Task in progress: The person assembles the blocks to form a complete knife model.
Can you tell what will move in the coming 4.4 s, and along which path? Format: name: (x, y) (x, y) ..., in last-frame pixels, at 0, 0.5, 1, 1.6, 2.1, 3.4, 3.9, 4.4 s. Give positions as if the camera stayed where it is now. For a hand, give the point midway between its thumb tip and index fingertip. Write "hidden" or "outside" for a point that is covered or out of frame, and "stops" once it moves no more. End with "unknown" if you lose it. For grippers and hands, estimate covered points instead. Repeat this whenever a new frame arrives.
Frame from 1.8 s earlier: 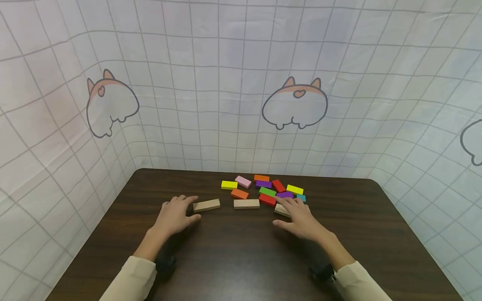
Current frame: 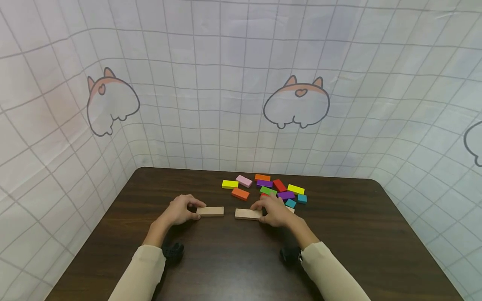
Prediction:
long plain wooden block: (210, 212) (215, 216) (219, 219) (220, 218) hidden (221, 215) stops
left hand: (204, 209) (209, 213) (212, 216) (214, 215) unknown

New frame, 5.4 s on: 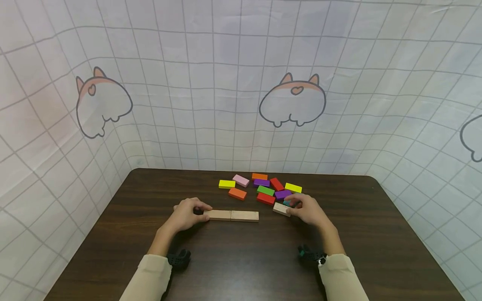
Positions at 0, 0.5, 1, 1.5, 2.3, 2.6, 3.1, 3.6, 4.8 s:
short pale wooden block: (282, 209) (282, 209) (280, 214) (277, 216) (269, 216) stops
right hand: (283, 203) (284, 207) (283, 211) (279, 214) (272, 214) (270, 215) (270, 215) (270, 215) (273, 198)

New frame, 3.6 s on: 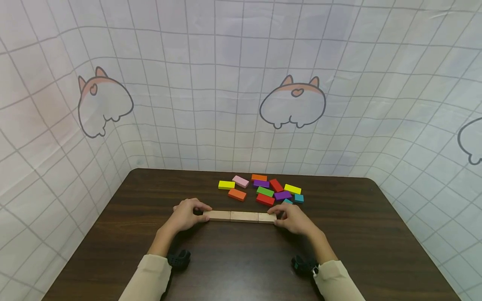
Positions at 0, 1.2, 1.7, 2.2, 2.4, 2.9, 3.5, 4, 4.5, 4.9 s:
red rectangular block: (265, 199) (265, 199) (265, 199) (265, 201) (266, 200) (278, 203) (294, 215) (295, 220) (291, 219) (287, 219)
right hand: (269, 215) (272, 199) (267, 199) (266, 200) (267, 199) (279, 202) (295, 213) (294, 218) (290, 217) (287, 216)

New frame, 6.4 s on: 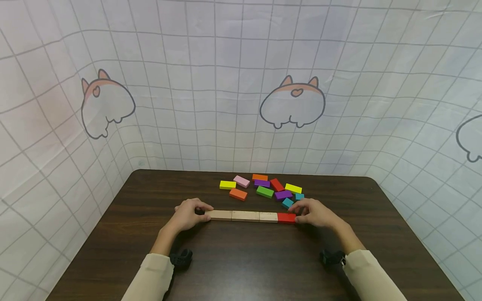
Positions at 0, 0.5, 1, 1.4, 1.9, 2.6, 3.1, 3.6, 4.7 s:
yellow rectangular block: (293, 188) (293, 188) (293, 188) (293, 189) (295, 188) (309, 193) (313, 208) (310, 216) (305, 219)
right hand: (289, 212) (300, 189) (299, 188) (296, 188) (296, 187) (310, 193) (313, 206) (311, 213) (305, 216)

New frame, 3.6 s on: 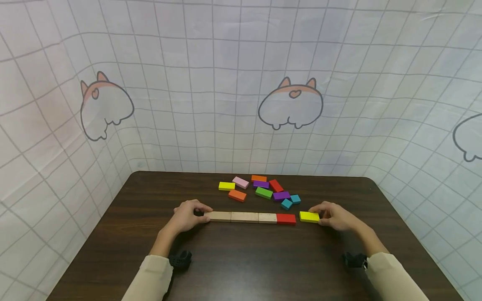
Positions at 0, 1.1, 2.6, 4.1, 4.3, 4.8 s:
purple rectangular block: (281, 196) (281, 196) (281, 196) (286, 191) (287, 192) (287, 204)
right hand: (310, 214) (304, 217) (299, 199) (285, 190) (286, 192) (285, 204)

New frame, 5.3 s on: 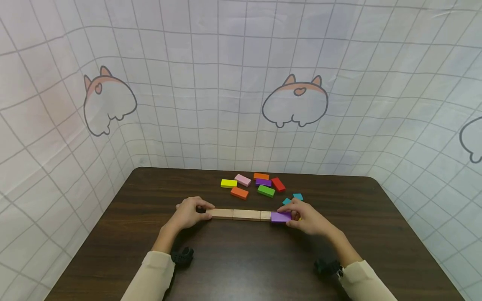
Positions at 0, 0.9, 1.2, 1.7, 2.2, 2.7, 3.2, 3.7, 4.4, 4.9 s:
purple rectangular block: (281, 217) (264, 225) (262, 227) (261, 227) (257, 225) (254, 224) stops
right hand: (280, 215) (264, 223) (262, 224) (263, 224) (259, 223) (256, 221) (255, 220) (255, 220) (270, 193) (270, 191)

